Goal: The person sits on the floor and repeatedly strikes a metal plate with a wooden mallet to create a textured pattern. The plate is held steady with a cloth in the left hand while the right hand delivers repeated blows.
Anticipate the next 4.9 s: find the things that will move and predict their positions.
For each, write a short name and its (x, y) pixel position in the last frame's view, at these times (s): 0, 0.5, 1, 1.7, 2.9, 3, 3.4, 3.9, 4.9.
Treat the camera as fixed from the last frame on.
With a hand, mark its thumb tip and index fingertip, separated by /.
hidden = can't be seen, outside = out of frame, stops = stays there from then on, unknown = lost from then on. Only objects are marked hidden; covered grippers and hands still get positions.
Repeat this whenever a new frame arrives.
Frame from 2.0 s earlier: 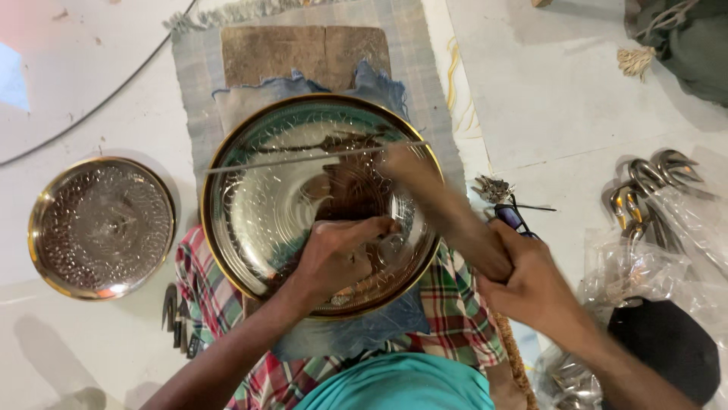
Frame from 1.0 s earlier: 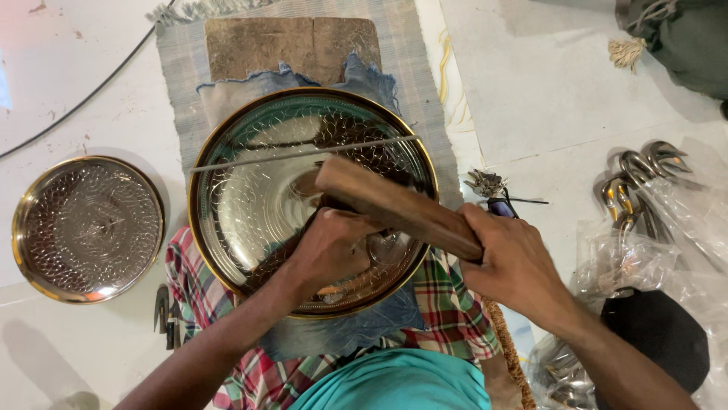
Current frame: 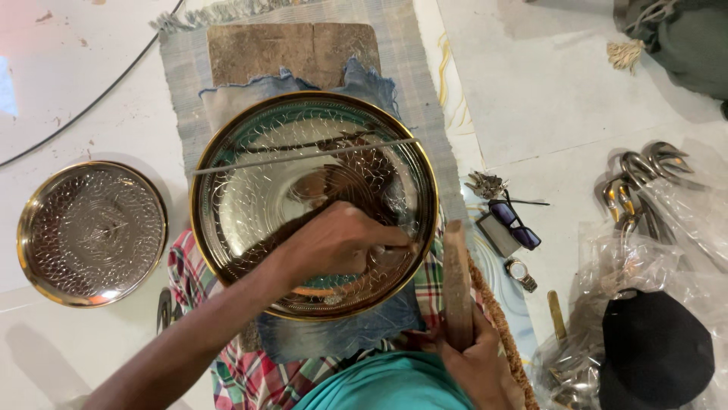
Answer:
wooden mallet stick: (458, 290) (439, 219) (407, 177) (445, 233) (442, 225) (421, 232) (391, 216) (377, 186) (432, 205)
small metal punch: (403, 247) (395, 233) (383, 229) (398, 241) (393, 236) (388, 238) (365, 247) (366, 239) (391, 247)
left hand: (377, 246)/(409, 247) (362, 251)/(389, 231) (359, 253)/(378, 219) (375, 256)/(403, 240) (368, 259)/(389, 241) (363, 260)/(381, 233) (353, 260)/(363, 237) (351, 248)/(364, 230) (380, 257)/(390, 244)
right hand: (437, 330)/(448, 309) (475, 284)/(480, 256) (460, 245)/(456, 219) (469, 291)/(471, 256) (476, 281)/(475, 239) (476, 284)/(473, 241) (474, 268)/(463, 223) (442, 244)/(441, 222) (460, 265)/(459, 231)

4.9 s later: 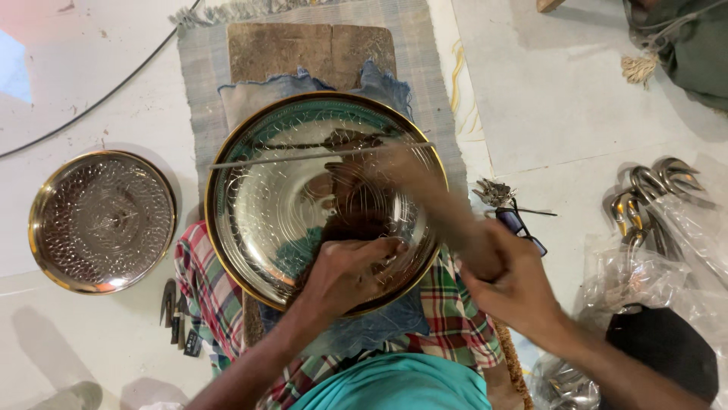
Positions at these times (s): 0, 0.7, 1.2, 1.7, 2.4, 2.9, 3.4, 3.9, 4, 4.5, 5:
wooden mallet stick: (440, 210) (447, 324) (487, 266) (447, 238) (442, 235) (416, 223) (429, 232) (463, 278) (488, 302) (455, 257) (420, 226)
small metal punch: (396, 249) (405, 289) (372, 243) (388, 253) (376, 254) (367, 255) (377, 266) (399, 273) (412, 277) (384, 272) (374, 259)
left hand: (384, 259)/(396, 246) (391, 278)/(427, 290) (366, 257)/(378, 234) (360, 272)/(384, 240) (364, 268)/(367, 257) (362, 262)/(367, 248) (367, 268)/(377, 245) (377, 271)/(411, 262) (384, 272)/(421, 265) (371, 271)/(390, 248) (370, 264)/(372, 255)
right hand: (466, 271)/(466, 237) (434, 328)/(447, 315) (462, 307)/(469, 293) (472, 292)/(476, 235) (486, 257)/(415, 217) (477, 253)/(413, 205) (473, 265)/(410, 211) (494, 317)/(489, 271) (490, 328)/(512, 284) (496, 288)/(457, 247) (466, 257)/(398, 202)

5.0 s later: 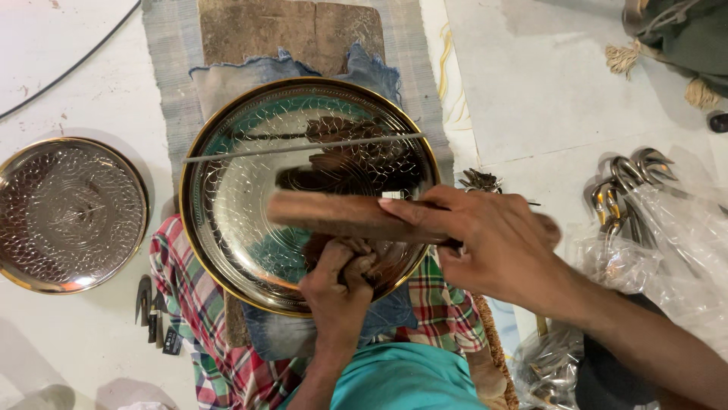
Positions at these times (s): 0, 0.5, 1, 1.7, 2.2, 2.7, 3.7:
wooden mallet stick: (409, 220) (395, 217) (403, 217) (472, 304) (488, 303) (513, 165) (443, 272)
small metal punch: (362, 253) (361, 255) (370, 251) (405, 271) (336, 224) (254, 238) (338, 256)
large gold-rimmed metal plate: (311, 197) (311, 197) (311, 197) (311, 197) (311, 197) (330, 196) (329, 184)
left hand: (358, 258)/(360, 249) (353, 263)/(358, 249) (359, 263)/(374, 246) (374, 270)/(417, 267) (329, 215)/(347, 218) (247, 235)/(248, 224) (327, 275)/(338, 247)
right hand: (455, 251)/(386, 196) (448, 234)/(364, 195) (461, 244)/(391, 193) (487, 351)/(503, 316) (454, 326)/(470, 312) (460, 202)/(478, 190) (433, 314)/(445, 275)

